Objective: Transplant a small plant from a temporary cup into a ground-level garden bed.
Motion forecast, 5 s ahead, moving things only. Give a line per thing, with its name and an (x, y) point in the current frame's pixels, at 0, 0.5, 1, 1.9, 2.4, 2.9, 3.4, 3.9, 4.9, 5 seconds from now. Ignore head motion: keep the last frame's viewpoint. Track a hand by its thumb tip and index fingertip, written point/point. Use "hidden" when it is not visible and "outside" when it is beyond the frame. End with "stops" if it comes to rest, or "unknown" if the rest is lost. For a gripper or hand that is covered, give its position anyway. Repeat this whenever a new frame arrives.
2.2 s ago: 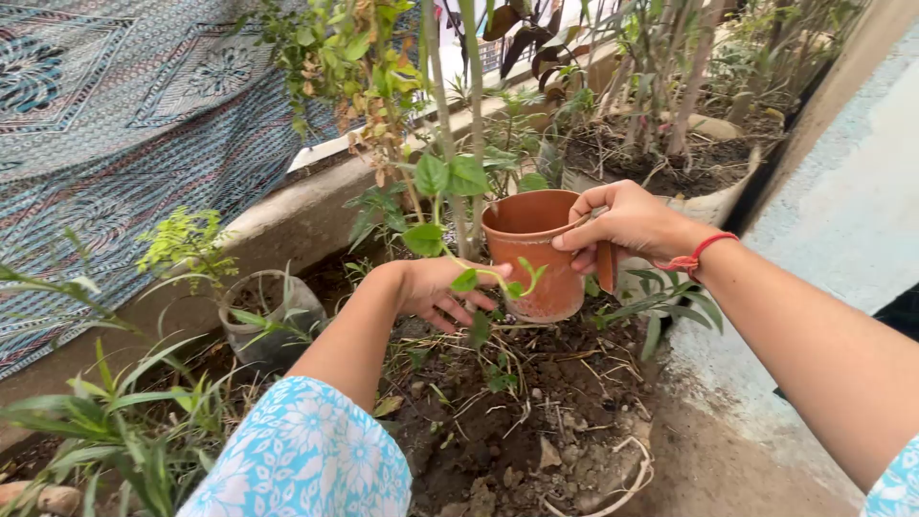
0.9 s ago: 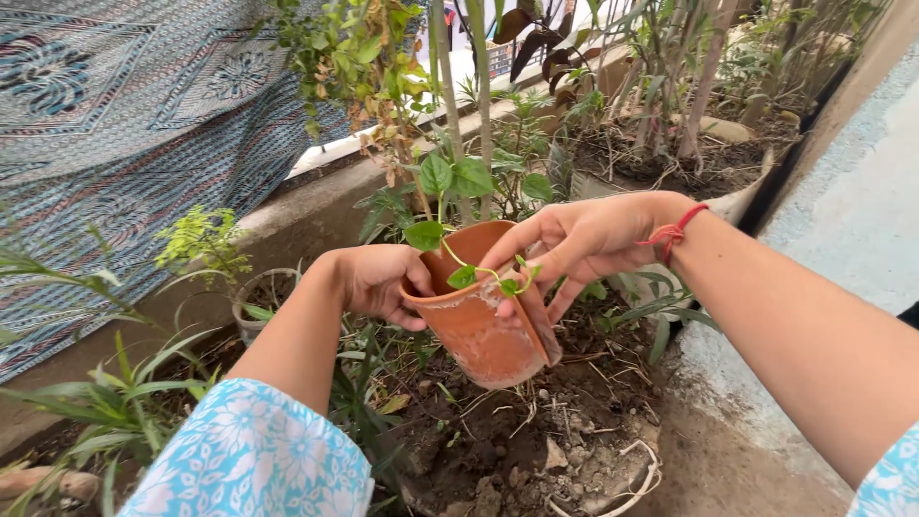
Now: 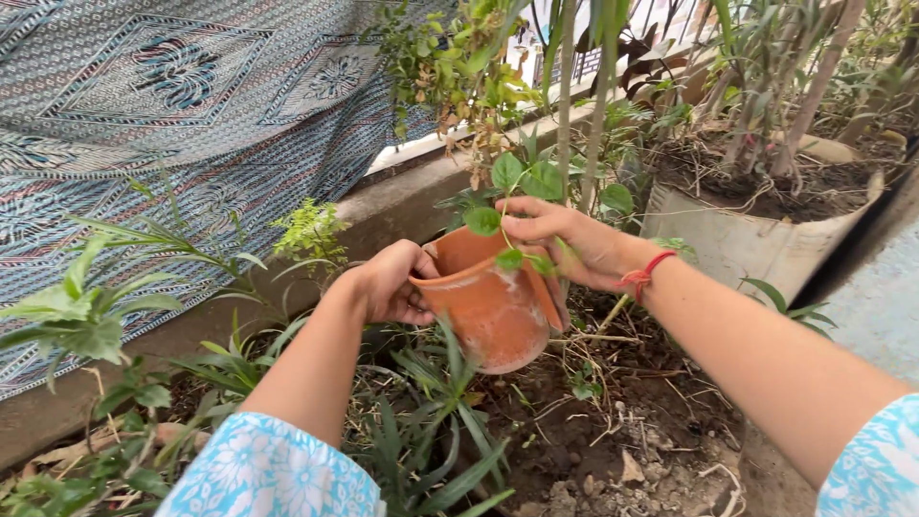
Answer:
brown plastic mug: (485, 299) (463, 286) (450, 281) (473, 302) (466, 319) (414, 356) (378, 378) (362, 419) (369, 478) (370, 497)
left hand: (434, 279)/(438, 281) (423, 266)/(431, 260) (408, 269)/(419, 264) (431, 297)/(435, 295) (422, 321)/(424, 322) (372, 379)/(376, 379) (310, 390)/(314, 379) (296, 436)/(301, 428) (285, 477)/(282, 481) (281, 499)/(289, 500)
right hand: (507, 228)/(490, 212) (490, 243)/(473, 226) (474, 235)/(456, 217) (494, 256)/(464, 237) (470, 271)/(450, 261) (428, 310)/(396, 300) (401, 332)/(358, 316) (384, 366)/(342, 349) (356, 406)/(344, 407) (356, 423)/(349, 423)

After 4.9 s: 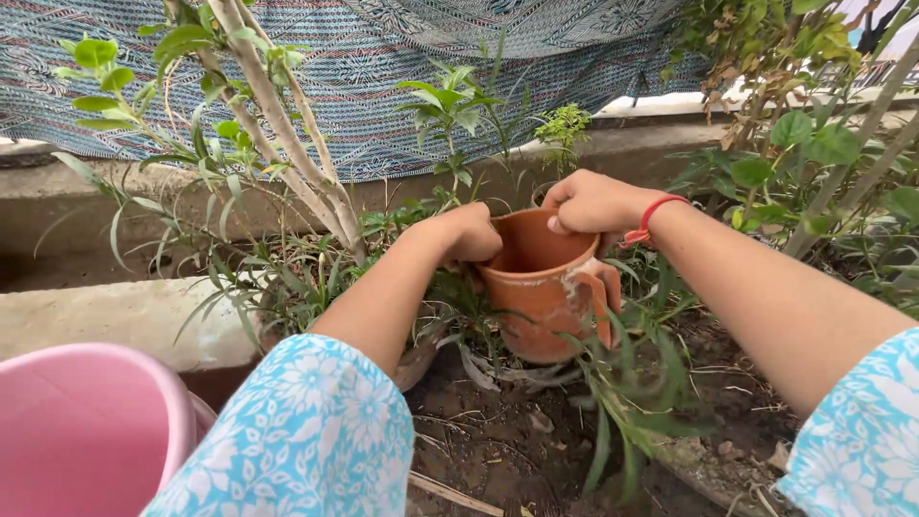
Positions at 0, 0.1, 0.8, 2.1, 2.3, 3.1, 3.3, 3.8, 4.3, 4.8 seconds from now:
brown plastic mug: (543, 286) (541, 295) (474, 352) (158, 363) (131, 356) outside outside (27, 466) (55, 466) (88, 468)
left hand: (490, 254)/(483, 261) (486, 262)/(486, 272) (424, 310)/(441, 303) (107, 326)/(144, 318) (83, 315)/(119, 306) outside outside/(2, 405) (13, 440)/(49, 422) (46, 438)/(75, 422) (76, 445)/(99, 436)
right hand: (558, 226)/(544, 229) (555, 236)/(545, 239) (475, 290)/(470, 295) (136, 285)/(156, 283) (100, 276)/(116, 272) outside outside (8, 411)/(22, 403) (38, 416)/(56, 405) (73, 416)/(76, 405)

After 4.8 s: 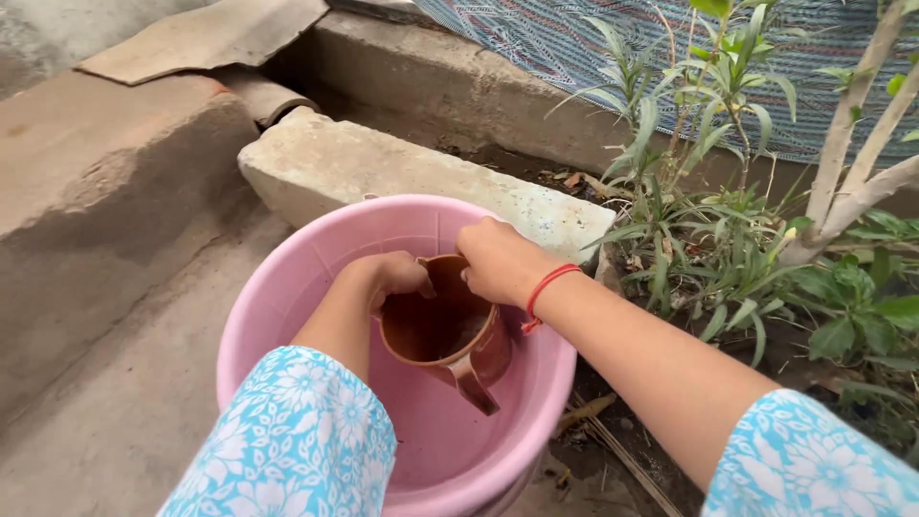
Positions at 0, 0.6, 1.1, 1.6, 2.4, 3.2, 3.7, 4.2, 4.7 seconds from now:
brown plastic mug: (445, 320) (444, 329) (447, 332) (443, 345) (430, 362) (429, 395) (426, 392) (429, 388) (398, 386)
left hand: (431, 292)/(434, 290) (420, 307)/(412, 302) (424, 311)/(412, 304) (405, 345)/(404, 365) (384, 366)/(384, 369) (385, 368)/(391, 361) (364, 417)/(372, 406) (360, 410)/(369, 397) (380, 329)/(389, 318)
right hand: (472, 275)/(470, 265) (458, 279)/(454, 269) (460, 281)/(458, 276) (475, 296)/(467, 289) (449, 365)/(435, 338) (389, 390)/(383, 337) (414, 376)/(373, 358) (419, 375)/(377, 356) (414, 381)/(406, 354)

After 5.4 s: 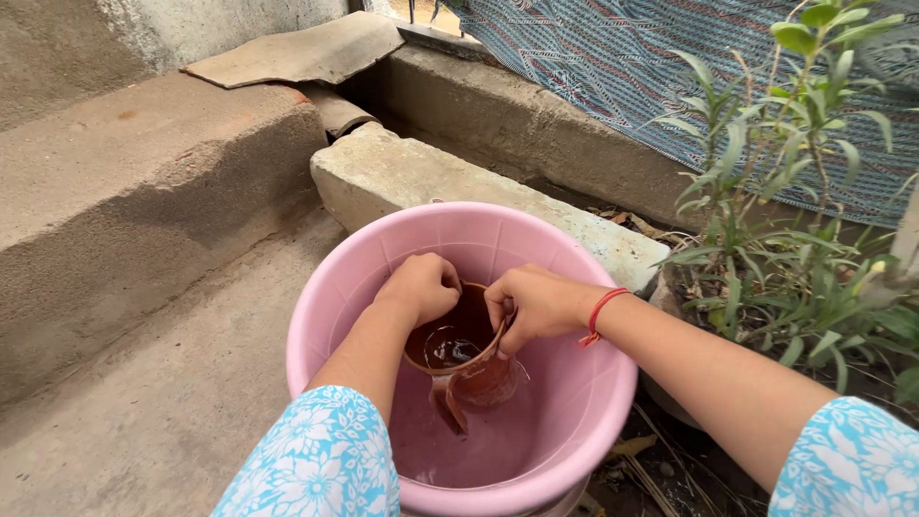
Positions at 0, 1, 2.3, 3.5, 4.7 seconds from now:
brown plastic mug: (459, 345) (483, 306) (528, 281) (672, 222) (739, 285)
left hand: (447, 297)/(456, 292) (461, 256)/(478, 255) (494, 193)/(525, 254) (630, 96)/(681, 172) (678, 260)/(680, 271)
right hand: (506, 358)/(510, 331) (543, 319)/(544, 298) (571, 212)/(571, 206) (793, 99)/(705, 127) (811, 190)/(757, 200)

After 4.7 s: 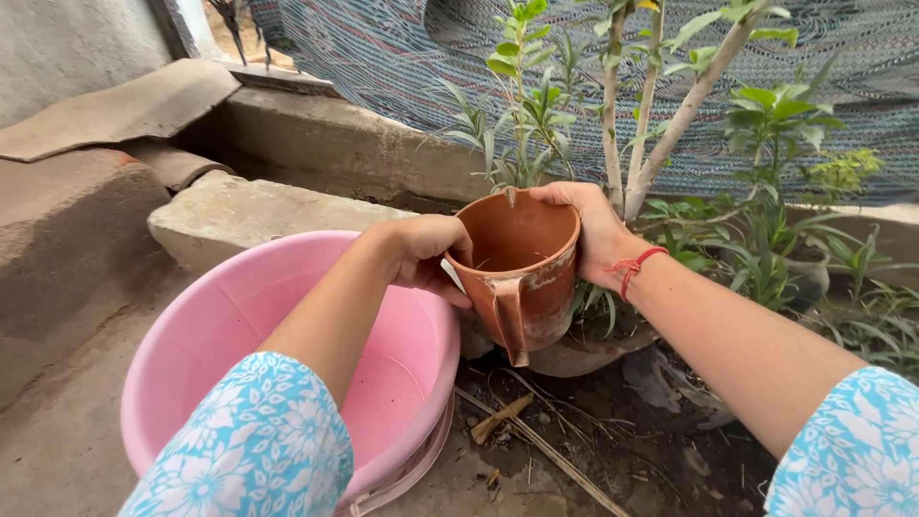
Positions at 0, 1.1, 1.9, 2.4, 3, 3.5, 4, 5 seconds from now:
brown plastic mug: (517, 270) (513, 282) (578, 308) (773, 335) (841, 329) (785, 351) (776, 357) (777, 363)
left hand: (469, 259)/(479, 267) (461, 258)/(477, 267) (526, 288)/(539, 298) (721, 308)/(719, 316) (892, 235)/(830, 291) (846, 267)/(765, 307) (838, 268)/(756, 322) (857, 277)/(762, 331)
right hand: (541, 187)/(514, 200) (540, 208)/(520, 207) (617, 236)/(583, 227) (846, 249)/(779, 246) outside/(873, 245) (880, 276)/(826, 267) (838, 302)/(802, 287) (827, 312)/(804, 311)

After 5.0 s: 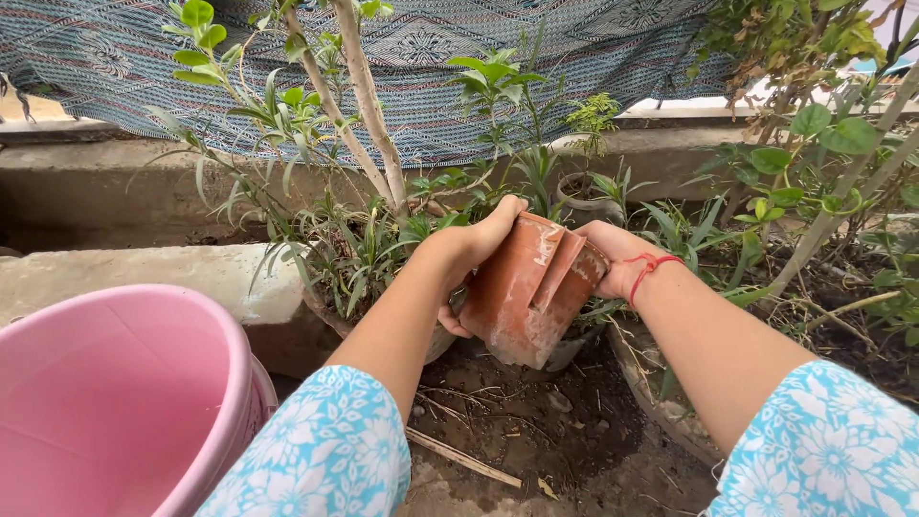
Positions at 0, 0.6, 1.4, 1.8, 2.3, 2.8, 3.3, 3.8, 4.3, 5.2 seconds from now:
brown plastic mug: (528, 290) (540, 286) (542, 287) (540, 283) (540, 282) (541, 286) (545, 285) (548, 285) (549, 285) (559, 289)
left hand: (526, 204)/(503, 268) (533, 197)/(509, 258) (530, 201)/(514, 264) (524, 196)/(506, 256) (531, 196)/(506, 254) (530, 201)/(509, 260) (535, 199)/(508, 256) (536, 202)/(514, 267) (532, 202)/(519, 259) (541, 207)/(524, 266)
right hand: (565, 234)/(551, 239) (577, 236)/(561, 238) (582, 240)/(570, 240) (578, 231)/(564, 231) (581, 238)/(564, 237) (576, 236)/(562, 238) (584, 237)/(572, 236) (589, 239)/(575, 237) (588, 229)/(572, 232) (597, 237)/(584, 239)

